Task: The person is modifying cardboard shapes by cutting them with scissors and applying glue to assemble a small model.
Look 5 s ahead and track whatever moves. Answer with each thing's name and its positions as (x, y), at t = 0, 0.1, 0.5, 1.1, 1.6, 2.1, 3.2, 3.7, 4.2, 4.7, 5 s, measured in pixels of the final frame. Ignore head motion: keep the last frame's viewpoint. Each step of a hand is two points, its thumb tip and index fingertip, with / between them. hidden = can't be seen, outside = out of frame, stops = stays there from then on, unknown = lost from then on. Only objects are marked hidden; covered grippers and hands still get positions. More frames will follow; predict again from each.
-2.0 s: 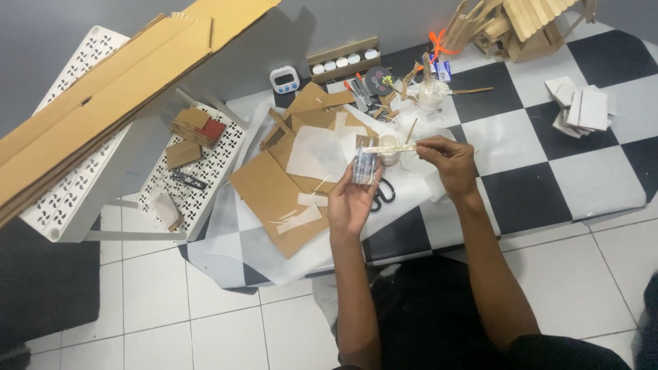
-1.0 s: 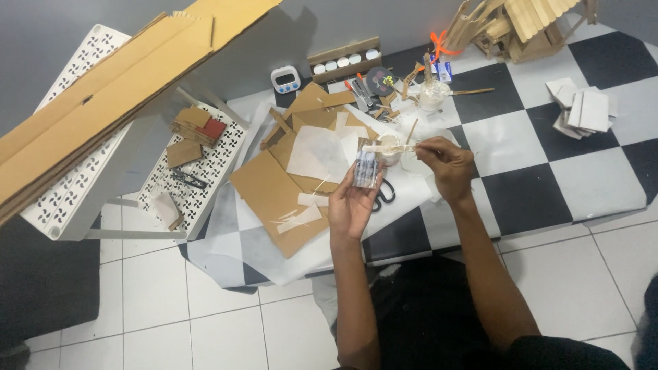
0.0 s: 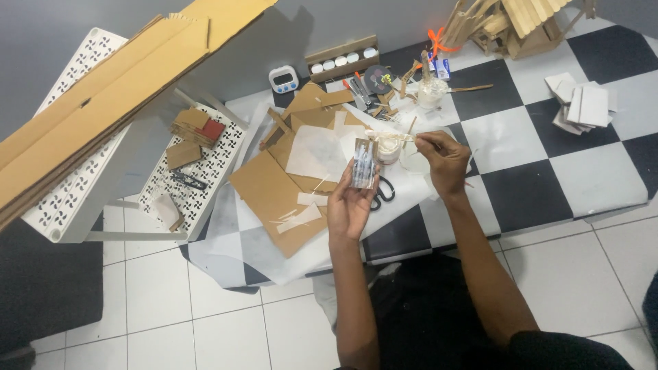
small cardboard rectangle: (364, 163) (363, 163) (360, 162) (353, 164) (348, 169) (345, 168) (331, 141) (340, 137) (347, 139) (343, 145) (342, 147)
flat wooden glue spreader: (393, 137) (391, 141) (376, 156) (375, 157) (373, 154) (372, 154) (372, 128) (374, 121) (377, 121) (374, 126) (370, 135)
left hand: (349, 176)/(353, 157) (347, 176)/(353, 157) (338, 174)/(350, 158) (377, 184)/(340, 157) (367, 181)/(334, 161) (360, 183)/(329, 160) (349, 151)/(320, 131) (354, 150)/(325, 127) (358, 154)/(333, 130) (355, 158)/(330, 134) (356, 158)/(331, 134)
right hand: (416, 139)/(416, 136) (417, 143)/(416, 140) (401, 156)/(400, 154) (399, 161)/(399, 159) (396, 164)/(396, 161) (394, 167)/(391, 161) (397, 139)/(394, 135) (400, 136)/(397, 130) (401, 134)/(400, 129) (399, 142)/(395, 138) (394, 146)/(391, 143)

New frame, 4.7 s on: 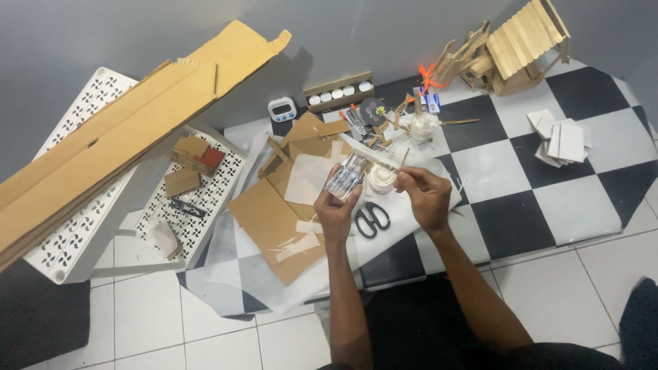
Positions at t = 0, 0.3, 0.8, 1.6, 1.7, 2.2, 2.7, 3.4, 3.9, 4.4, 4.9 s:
small cardboard rectangle: (347, 177) (346, 179) (340, 181) (341, 181) (341, 181) (337, 184) stops
flat wooden glue spreader: (376, 160) (372, 168) (362, 177) (363, 177) (364, 173) (366, 181) (368, 182) (366, 183) (356, 189) (373, 170) (375, 175)
left hand: (359, 189)/(334, 166) (360, 190)/(336, 167) (354, 194)/(329, 172) (352, 198)/(327, 177) stops
right hand: (400, 175)/(397, 172) (396, 178)/(392, 176) (386, 182)/(383, 180) (387, 184)/(384, 182) (389, 181)/(385, 179) (391, 186)/(386, 184) (392, 187)/(388, 183) (391, 188)/(387, 184) (379, 195)/(376, 193) (393, 184)/(391, 180) (399, 182)/(395, 180)

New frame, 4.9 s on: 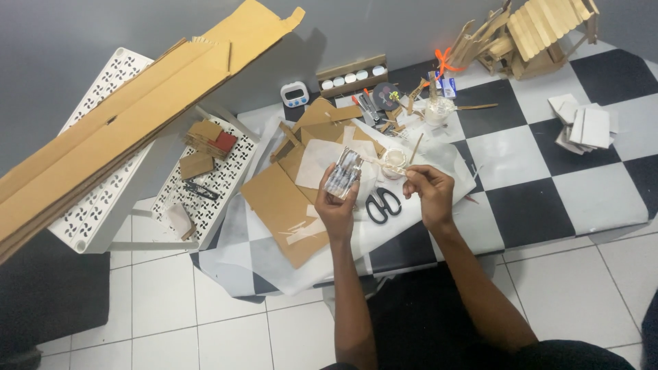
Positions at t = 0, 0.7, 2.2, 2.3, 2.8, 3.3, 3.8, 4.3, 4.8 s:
flat wooden glue spreader: (385, 164) (379, 174) (379, 161) (387, 156) (382, 172) (379, 177) (379, 172) (376, 171) (380, 162)

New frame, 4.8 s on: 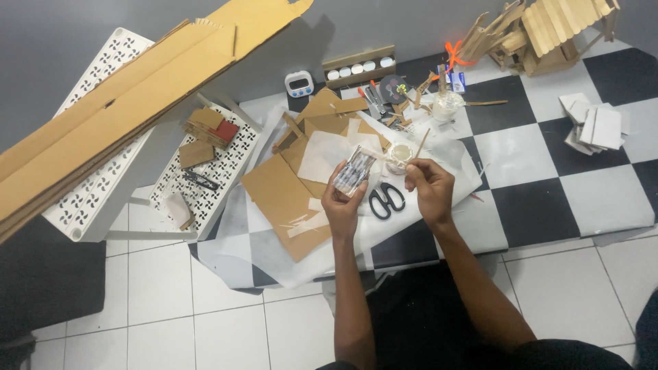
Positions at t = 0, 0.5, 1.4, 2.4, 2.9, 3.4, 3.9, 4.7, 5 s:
small cardboard rectangle: (355, 172) (354, 169) (358, 172) (394, 151) (417, 134) (336, 181) (327, 186) (317, 190) (321, 187)
small white paper rectangle: hidden hidden hidden (364, 161) (364, 161) (364, 161) (364, 161) (357, 156) (336, 176)
left hand: (367, 185)/(342, 162) (366, 184)/(343, 161) (368, 187)/(350, 162) (356, 179)/(340, 172) (347, 179)/(362, 182) (311, 189)/(326, 168) (300, 189)/(321, 175) (302, 188)/(310, 177) (305, 186)/(313, 177)
right hand: (410, 167)/(404, 166) (411, 165)/(405, 163) (403, 161)/(401, 138) (394, 173)/(406, 148) (405, 162)/(426, 138) (345, 204)/(349, 175) (364, 178)/(358, 167) (364, 165)/(358, 141) (345, 180)/(346, 166)

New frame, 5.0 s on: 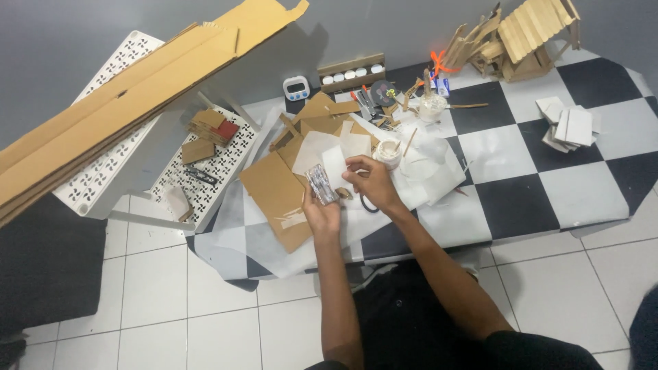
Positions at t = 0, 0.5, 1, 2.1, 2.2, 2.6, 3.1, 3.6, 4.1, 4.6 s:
small cardboard rectangle: (322, 185) (330, 184) (349, 165) (377, 128) (379, 127) (380, 125) (381, 120) (376, 120) (368, 128) (355, 132)
small white paper rectangle: (336, 164) (338, 176) (352, 161) (381, 116) (384, 114) (386, 109) (388, 103) (381, 104) hidden hidden
left hand: (307, 184)/(315, 176) (316, 181)/(326, 170) (334, 161)/(343, 153) (367, 119)/(359, 116) (368, 120)/(360, 115) (370, 116)/(362, 113) (367, 111)/(359, 111) (347, 115)/(340, 113) (334, 120)/(345, 124) (354, 132)/(346, 127)
right hand: (345, 175)/(345, 163) (347, 186)/(347, 171) (359, 176)/(361, 166) (388, 137)/(390, 126) (389, 135)/(391, 123) (390, 135)/(390, 121) (389, 131)/(388, 117) (386, 134)/(387, 122) (376, 126)/(375, 118) (362, 143)/(364, 123)

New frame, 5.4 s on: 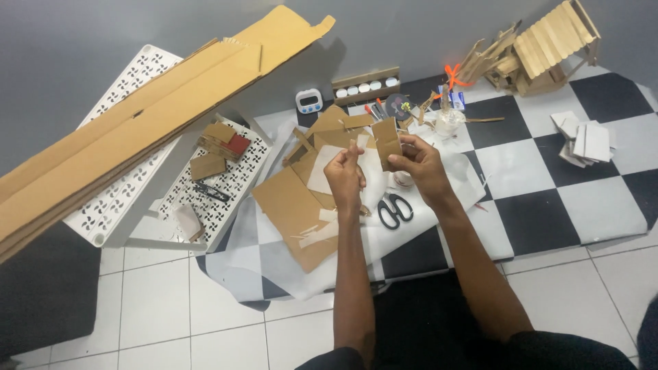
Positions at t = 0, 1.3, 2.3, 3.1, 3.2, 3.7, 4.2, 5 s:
small cardboard rectangle: (388, 144) (346, 97) (346, 143) (352, 142) (352, 143) (355, 146) (358, 146) (362, 147)
black-handled scissors: (393, 209) (382, 215) (440, 214) (392, 192) (393, 191) (392, 193) (396, 194) (396, 190)
left hand: (352, 146)/(363, 155) (352, 106)/(346, 95) (348, 154)/(341, 149) (366, 156)/(357, 151) (367, 156)/(358, 150) (370, 156)/(361, 152) (372, 157)/(363, 152) (374, 158)/(366, 153)
right hand: (386, 159)/(388, 139) (387, 219)/(384, 191) (438, 231)/(433, 191) (383, 212)/(377, 184) (385, 210)/(378, 184) (382, 211)/(378, 186) (384, 209)/(386, 188) (384, 199)/(383, 182)

